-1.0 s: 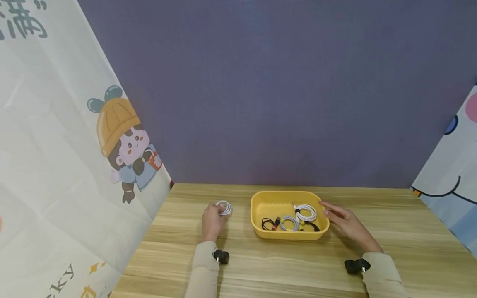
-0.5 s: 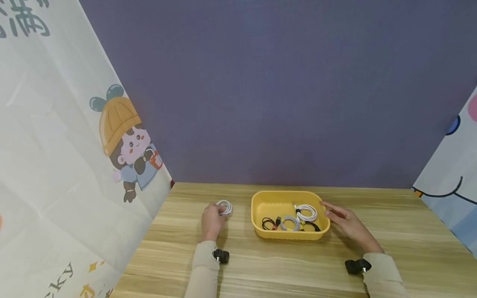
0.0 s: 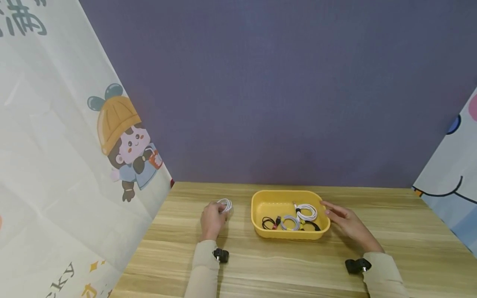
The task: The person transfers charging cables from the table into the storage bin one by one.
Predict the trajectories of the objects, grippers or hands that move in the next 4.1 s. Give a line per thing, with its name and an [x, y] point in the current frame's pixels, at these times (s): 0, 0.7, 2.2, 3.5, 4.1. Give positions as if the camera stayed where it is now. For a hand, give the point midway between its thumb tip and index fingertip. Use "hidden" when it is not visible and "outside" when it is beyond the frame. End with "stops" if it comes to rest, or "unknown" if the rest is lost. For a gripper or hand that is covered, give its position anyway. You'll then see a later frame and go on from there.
coiled white charging cable: [224, 205] [225, 203] [226, 201] [233, 199] [239, 200]
left hand: [229, 213] [231, 209] [232, 207] [240, 206] [246, 206]

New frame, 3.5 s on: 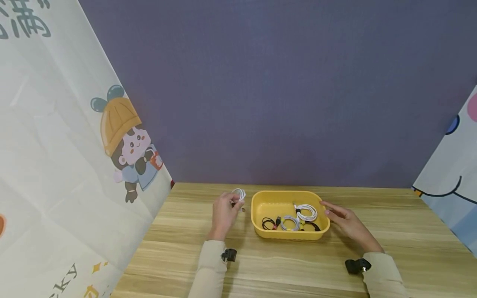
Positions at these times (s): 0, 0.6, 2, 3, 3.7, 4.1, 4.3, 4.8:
coiled white charging cable: [238, 195] [244, 196] [258, 198] [267, 200] [271, 203] stops
left hand: [245, 202] [251, 202] [265, 206] [276, 208] stops

